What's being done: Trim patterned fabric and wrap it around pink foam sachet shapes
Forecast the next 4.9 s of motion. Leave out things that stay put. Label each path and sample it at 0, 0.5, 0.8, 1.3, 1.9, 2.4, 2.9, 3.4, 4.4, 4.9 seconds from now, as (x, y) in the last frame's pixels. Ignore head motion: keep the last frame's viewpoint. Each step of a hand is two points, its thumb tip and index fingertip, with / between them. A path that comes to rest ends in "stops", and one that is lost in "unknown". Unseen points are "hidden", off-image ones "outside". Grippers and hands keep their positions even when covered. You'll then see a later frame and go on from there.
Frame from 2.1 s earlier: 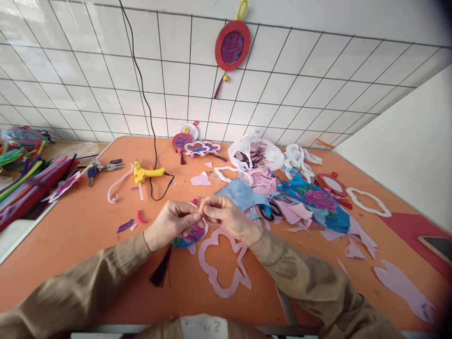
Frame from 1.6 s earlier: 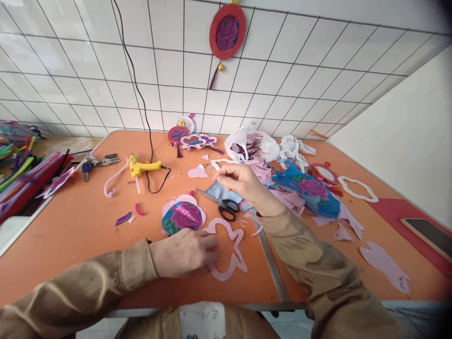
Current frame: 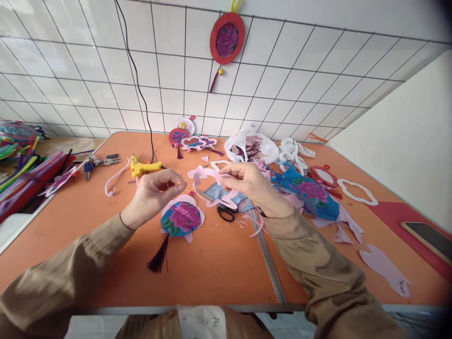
pink foam flower-shaped outline frame: (214, 187) (202, 190) (201, 190) (196, 193) (198, 194) (198, 192) (187, 212) (186, 216) (189, 212) (189, 206)
left hand: (187, 184)/(183, 190) (190, 183)/(195, 190) (190, 181)/(193, 187) (191, 182)/(184, 191) (177, 166)/(184, 187) (190, 186)/(185, 190) (184, 199)/(177, 202) (175, 195)/(169, 204) (186, 202)/(180, 196) (186, 193)/(179, 201)
right hand: (217, 179)/(220, 183) (209, 180)/(214, 187) (210, 178)/(214, 185) (209, 175)/(208, 189) (208, 180)/(208, 188) (208, 179)/(208, 186) (202, 193)/(203, 199) (199, 202)/(197, 204) (194, 196)/(197, 199) (197, 195)/(209, 200)

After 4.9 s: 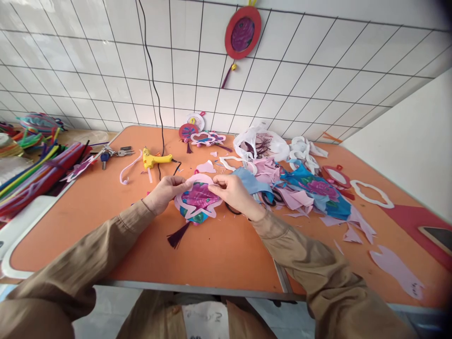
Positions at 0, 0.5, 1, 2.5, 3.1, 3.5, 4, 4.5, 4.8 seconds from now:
pink foam flower-shaped outline frame: (199, 196) (199, 199) (200, 206) (199, 208) (228, 176) (245, 219) (234, 237) stops
round blue fabric piece with pink flower: (198, 202) (200, 204) (198, 211) (196, 212) (197, 205) (197, 206) (197, 205) (199, 204) (206, 194)
pink foam sachet base with dark tassel: (198, 202) (199, 204) (198, 209) (197, 212) (197, 205) (197, 204) (196, 204) (196, 206) (194, 207)
left hand: (197, 183)/(189, 191) (193, 178)/(196, 190) (200, 199)/(198, 196) (199, 201)/(197, 196) (195, 192)/(194, 192) stops
right hand: (207, 186)/(219, 192) (208, 184)/(216, 190) (207, 186)/(209, 191) (201, 192)/(207, 196) (230, 163)/(237, 167) (243, 206)/(247, 205) (219, 203)/(224, 206) (211, 184)/(215, 187) (217, 173)/(216, 175)

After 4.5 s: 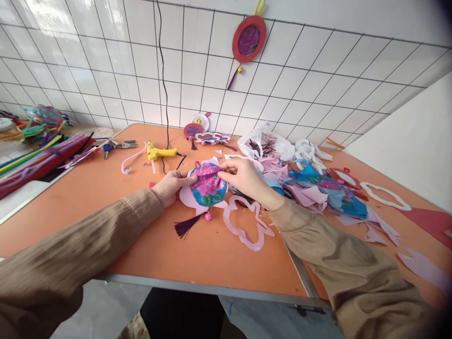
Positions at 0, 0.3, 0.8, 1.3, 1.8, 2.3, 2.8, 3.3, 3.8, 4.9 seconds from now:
round blue fabric piece with pink flower: (208, 185) (216, 174) (212, 199) (209, 190) (203, 195) (202, 188) (204, 186) (201, 181) stops
left hand: (203, 177)/(200, 181) (204, 177)/(201, 181) (203, 174)/(203, 182) (204, 182)/(202, 183) (207, 183)/(203, 186) (204, 184)/(202, 183) (202, 186)/(201, 183) (203, 180)/(199, 181) (203, 176)/(198, 180) (202, 171)/(198, 179)
right hand: (218, 174)/(222, 177) (226, 161)/(224, 163) (207, 185)/(205, 186) (212, 175)/(206, 165) (212, 177)/(194, 168) (216, 178)/(208, 169) (211, 173)/(207, 166) (210, 176)/(209, 155) stops

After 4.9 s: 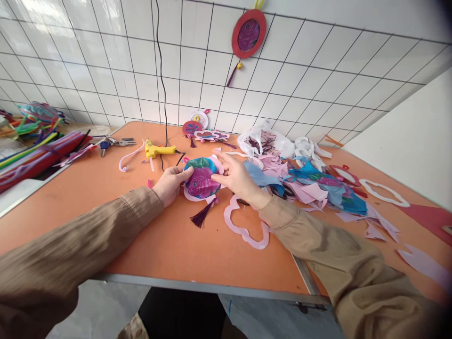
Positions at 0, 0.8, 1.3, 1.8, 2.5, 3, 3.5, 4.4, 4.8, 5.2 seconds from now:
round blue fabric piece with pink flower: (201, 178) (201, 175) (209, 169) (290, 177) (281, 175) stops
pink foam sachet base with dark tassel: (203, 181) (200, 179) (198, 179) (200, 179) (201, 191) (202, 192) (201, 193) (199, 192) (199, 193) (199, 197)
blue satin fabric with red-gold medallion: (261, 175) (261, 175) (261, 175) (261, 175) (260, 153) (263, 153) (247, 164) (203, 177) (203, 183) (206, 193)
left hand: (201, 168)/(197, 176) (201, 172)/(196, 174) (198, 165)/(194, 171) (198, 166)/(191, 175) (204, 176)/(197, 185) (203, 178)/(198, 183) (204, 179)/(196, 184) (198, 166)/(197, 169) (197, 162)/(197, 172) (203, 185)/(198, 182)
right hand: (210, 176)/(208, 151) (207, 179)/(205, 157) (218, 171)/(211, 168) (300, 163)/(302, 161) (265, 137)/(261, 136) (252, 131)/(259, 138) (240, 144)/(257, 144) (235, 162)/(220, 162) (224, 171)/(212, 168) (215, 163)/(213, 151)

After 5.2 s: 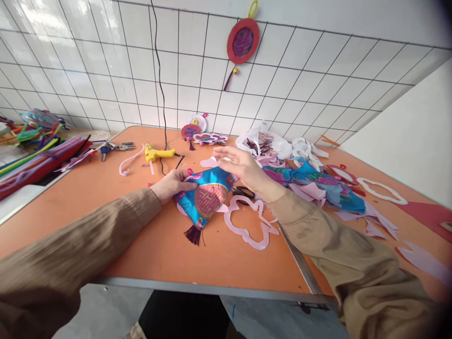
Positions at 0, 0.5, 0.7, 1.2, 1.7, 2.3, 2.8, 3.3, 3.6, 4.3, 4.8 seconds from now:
blue satin fabric with red-gold medallion: (206, 194) (203, 189) (205, 185) (205, 192) (206, 190) (213, 184) (209, 180) (209, 183) (209, 182) (204, 195) (202, 190)
left hand: (203, 187)/(198, 184) (204, 189)/(204, 182) (203, 192)/(202, 186) (201, 192)/(202, 185) (201, 192)/(202, 185) (202, 178)/(201, 181) (185, 156)/(199, 168) (198, 166)/(198, 176) (187, 156)/(200, 171) (203, 186)/(200, 186) (200, 181)/(198, 180)
right hand: (214, 165)/(212, 153) (223, 170)/(204, 165) (225, 170)/(204, 164) (216, 157)/(211, 164) (221, 170)/(212, 158) (221, 161)/(217, 157) (215, 164)/(213, 154) (219, 166)/(210, 156) (216, 170)/(206, 157) (218, 176)/(196, 166) (211, 166)/(206, 152)

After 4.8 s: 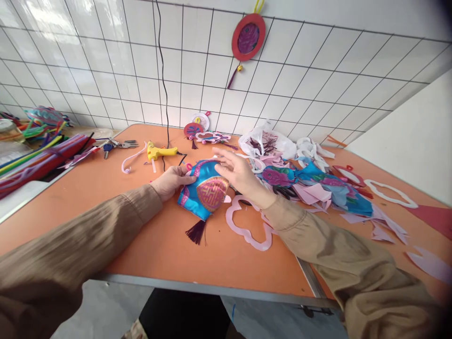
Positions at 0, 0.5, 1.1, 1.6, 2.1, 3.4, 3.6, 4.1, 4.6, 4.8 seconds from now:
pink foam sachet base with dark tassel: (201, 197) (201, 187) (205, 185) (196, 190) hidden (200, 155) (195, 142) (189, 156) (195, 160) (195, 160)
blue satin fabric with red-gold medallion: (204, 189) (198, 180) (203, 178) (216, 177) (200, 191) (206, 164) (203, 158) (196, 152) (205, 155) (204, 155)
left hand: (202, 180)/(200, 179) (198, 169)/(191, 171) (199, 168)/(194, 171) (200, 166)/(196, 176) (200, 166)/(192, 178) (184, 166)/(176, 166) (180, 148)/(172, 151) (179, 113)/(177, 123) (185, 120)/(179, 134) (182, 118)/(179, 132)

